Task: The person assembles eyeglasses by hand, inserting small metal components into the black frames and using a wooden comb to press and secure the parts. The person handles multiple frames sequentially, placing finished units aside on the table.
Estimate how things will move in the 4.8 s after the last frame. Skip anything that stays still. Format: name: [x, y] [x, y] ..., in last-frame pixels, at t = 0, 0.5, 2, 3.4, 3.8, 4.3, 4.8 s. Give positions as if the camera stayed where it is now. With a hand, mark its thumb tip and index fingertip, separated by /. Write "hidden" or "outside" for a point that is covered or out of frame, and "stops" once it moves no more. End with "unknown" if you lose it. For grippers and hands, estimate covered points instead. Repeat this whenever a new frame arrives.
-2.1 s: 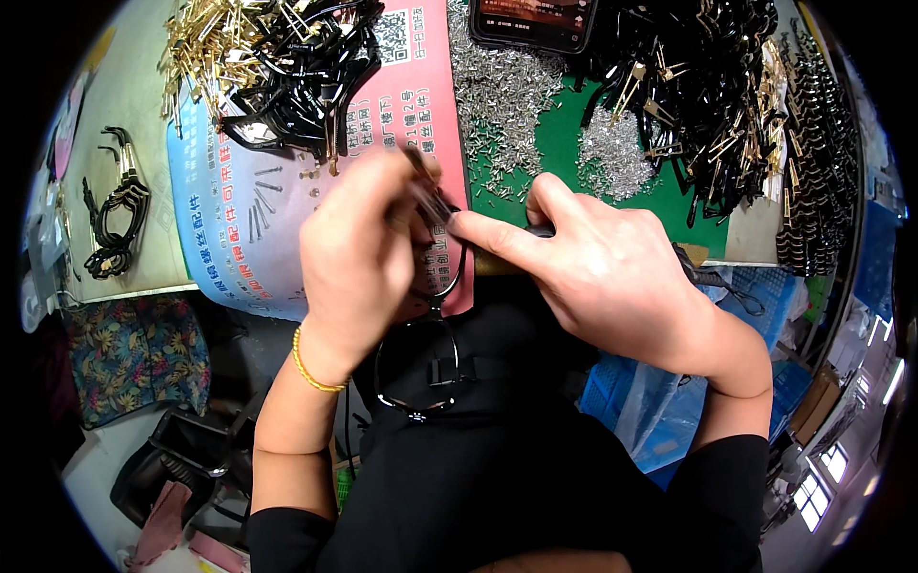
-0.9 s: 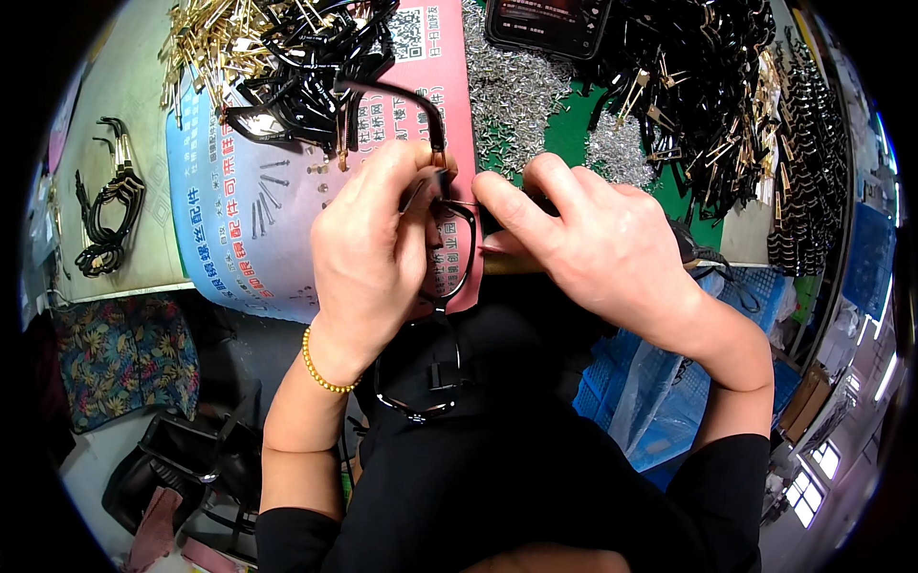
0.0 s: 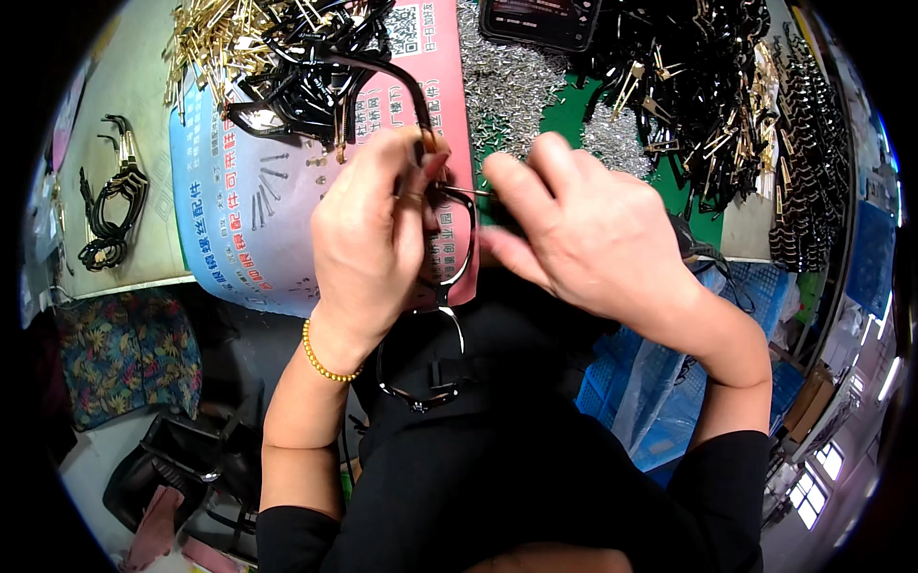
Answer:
black electric screwdriver: [552, 203] [638, 245] hidden [665, 250] [662, 245] [659, 240] [582, 249]
black eyeglass frame front: [442, 297] [450, 236] [426, 132] [421, 130] [421, 128] [420, 131] [370, 466]
black and gold temple arm: [410, 83] [322, 97] outside outside outside outside hidden
black and gold temple arm: [427, 169] [195, 174] [358, 330] [325, 260] [332, 289] [360, 349] hidden
left hand: [415, 169]/[423, 144] [256, 111]/[248, 74] [422, 261]/[404, 264] [388, 249]/[397, 240] [392, 249]/[392, 241] [413, 257]/[403, 252] [316, 405]/[329, 357]
right hand: [512, 210]/[503, 165] [612, 257]/[576, 211] [537, 276]/[464, 234] [520, 272]/[455, 230] [498, 263]/[473, 223] [495, 257]/[467, 220] [555, 264]/[543, 226]

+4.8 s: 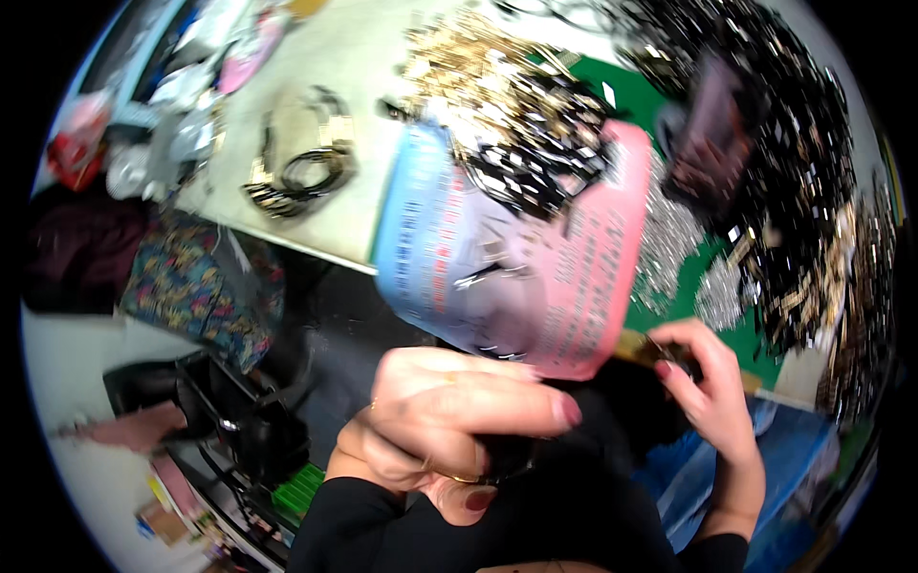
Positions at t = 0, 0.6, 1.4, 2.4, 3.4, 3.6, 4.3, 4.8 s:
black electric screwdriver: [677, 361] [691, 373] [795, 428] [785, 395] [765, 401] [758, 379] [740, 396] [720, 387]
stack of assembled eyeglasses: [304, 169] [324, 149] hidden hidden hidden hidden hidden hidden
black and gold temple arm: hidden hidden hidden hidden hidden hidden [735, 385] [706, 359]
left hand: [498, 400]/[525, 372] [329, 188]/[300, 164] [863, 291]/[884, 282] [781, 212]/[763, 196] [484, 96]/[478, 93] [551, 97]/[517, 91] [627, 350]/[660, 329] [640, 373]/[651, 364]
right hand: [656, 367]/[657, 338] [666, 374]/[657, 351] [815, 401]/[808, 387] [795, 354]/[791, 350] [766, 357]/[768, 357] [739, 355]/[741, 344] [709, 379]/[712, 366] [696, 359]/[689, 347]

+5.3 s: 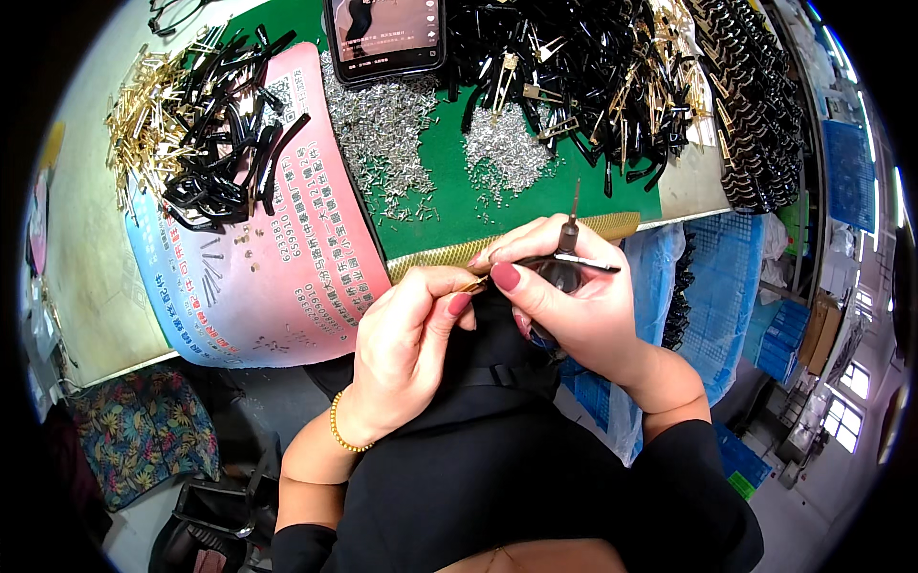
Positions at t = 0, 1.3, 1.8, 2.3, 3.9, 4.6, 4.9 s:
black electric screwdriver: [559, 275] [551, 224] [507, 288] [379, 196] [566, 255] [576, 254] [573, 248]
black and gold temple arm: [524, 264] [394, 169] [414, 174] [207, 232] [416, 399] [434, 405] [422, 391]
black and gold temple arm: hidden hidden hidden hidden [507, 243] [521, 261] [457, 258]
left hand: [461, 296]/[468, 282] [385, 244]/[403, 224] [405, 251]/[404, 217] [246, 261]/[229, 223] [432, 300]/[442, 277] [461, 310]/[473, 288] [439, 304]/[445, 285]
right hand: [499, 277]/[490, 256] [533, 242]/[493, 206] [464, 266]/[430, 208] [387, 203]/[345, 161] [518, 219]/[535, 219] [509, 255]/[531, 237] [541, 262]/[549, 212]

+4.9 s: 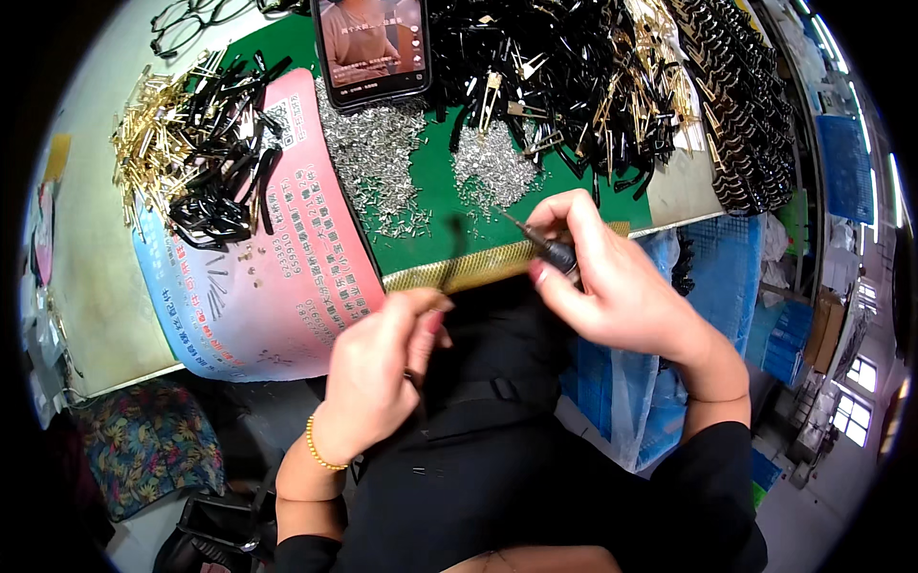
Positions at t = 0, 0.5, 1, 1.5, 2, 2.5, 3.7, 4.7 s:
black electric screwdriver: [562, 259] [563, 238] [566, 230] [550, 235] [554, 230] hidden hidden [494, 277]
black and gold temple arm: [419, 401] [376, 351] [368, 368] [406, 321] [386, 365] [322, 382] [238, 337] [292, 347]
black and gold temple arm: [450, 272] [417, 181] [408, 204] [469, 181] [452, 220] [368, 219] [214, 234] [281, 209]
left hand: [434, 317]/[440, 299] [433, 249]/[440, 253] [424, 263]/[429, 264] [454, 249]/[456, 254] [453, 280]/[459, 281] [378, 274]/[389, 257] [279, 265]/[286, 236] [308, 257]/[315, 231]
right hand: [532, 273]/[538, 225] [542, 257]/[504, 224] [541, 252]/[510, 215] [535, 257]/[485, 202] [537, 252]/[493, 216] [531, 249]/[488, 210] [573, 135]/[577, 102] [491, 293]/[476, 261]

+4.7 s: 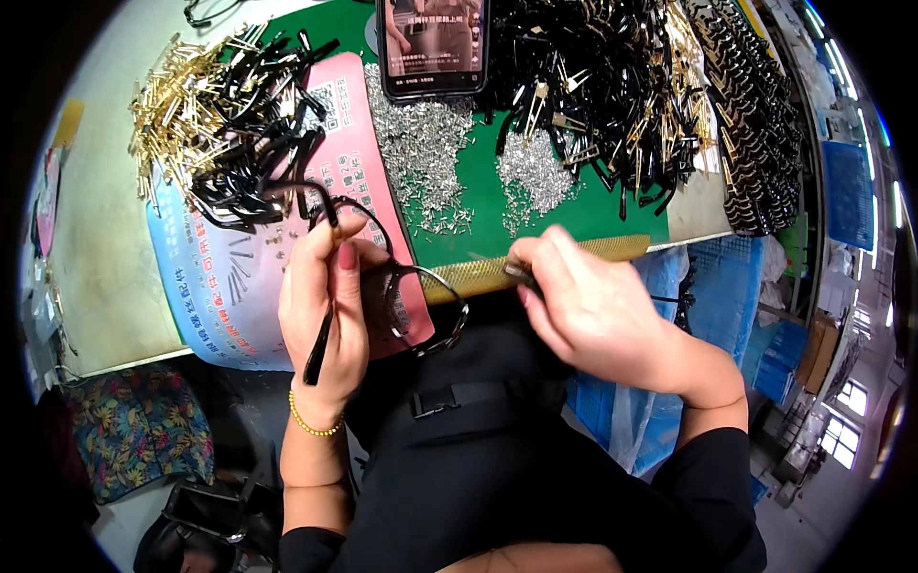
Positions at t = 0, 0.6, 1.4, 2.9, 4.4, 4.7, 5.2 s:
black electric screwdriver: [528, 279] [554, 242] [495, 263] [488, 255] [480, 246] [535, 269] [533, 244]
black eyeglass frame front: [393, 264] [417, 304] [396, 341] [407, 338] [411, 332] [374, 228] [374, 234]
black and gold temple arm: [321, 337] [369, 291] [335, 222] [420, 230] [371, 203] [250, 110] [221, 317]
black and gold temple arm: [321, 193] [389, 192] [315, 184] hidden [349, 155] [263, 120] [257, 91]
left hand: [346, 245]/[354, 219] [396, 236]/[407, 221] [366, 232]/[375, 222] [375, 237]/[383, 229] [378, 227]/[380, 206] [299, 134]/[295, 91] [237, 309]/[237, 281]
right hand: [523, 294]/[512, 262] [538, 265]/[495, 218] [505, 289]/[431, 258] [490, 276]/[420, 249] [453, 261]/[430, 204] [529, 276]/[498, 225] [528, 265]/[467, 224]

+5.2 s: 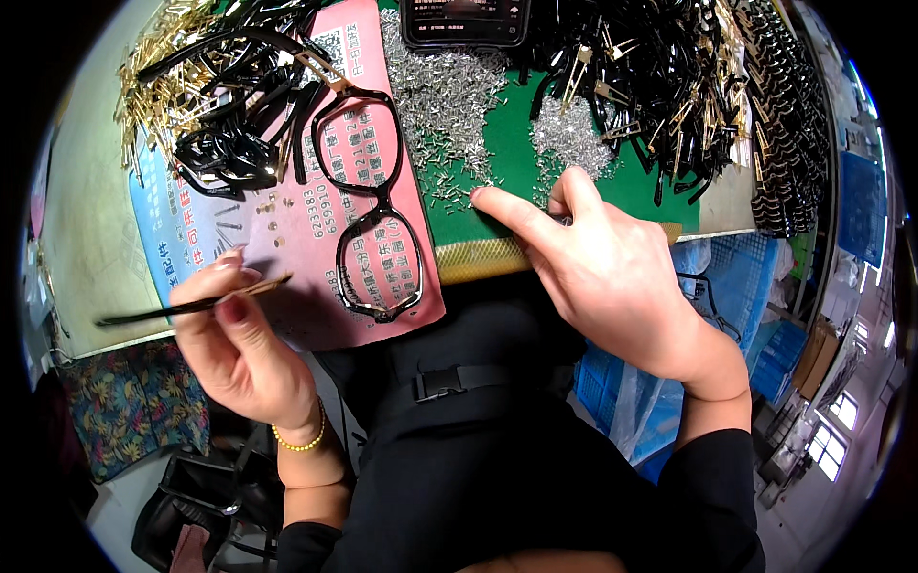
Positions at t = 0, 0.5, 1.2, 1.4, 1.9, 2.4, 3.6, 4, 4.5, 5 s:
black electric screwdriver: [565, 222] [569, 240] [602, 240] [611, 240] [633, 240] [620, 250] [629, 45] [688, 64] [638, 271] [625, 285]
black eyeglass frame front: [383, 201] [374, 179] [374, 153] [373, 154] [367, 155] [360, 159] [116, 308] stops
black and gold temple arm: [201, 304] [390, 377] [327, 368] [318, 344] [340, 311] [338, 358] [85, 295] stops
black and gold temple arm: [251, 36] [243, 50] [203, 33] [214, 39] [202, 37] [220, 57] [106, 217] stops
gold metal temple piece: hidden hidden hidden hidden hidden hidden hidden [118, 180] [449, 249] [524, 282]
left hand: [222, 290]/[222, 256] [409, 315]/[394, 321] [381, 290]/[369, 284] [376, 286]/[367, 274] [362, 282]/[355, 275] [365, 280]/[355, 274] [193, 105]/[189, 100] [144, 177]/[144, 164] [447, 255]/[465, 218] [492, 316]/[536, 259]
right hand: [556, 245]/[492, 194] [538, 269]/[472, 209] [500, 281]/[416, 249] [498, 283]/[415, 249] [478, 277]/[422, 246] [467, 260]/[446, 229] [626, 53]/[640, 41] [675, 77]/[688, 71] [581, 280]/[586, 262] [579, 304]/[595, 285]

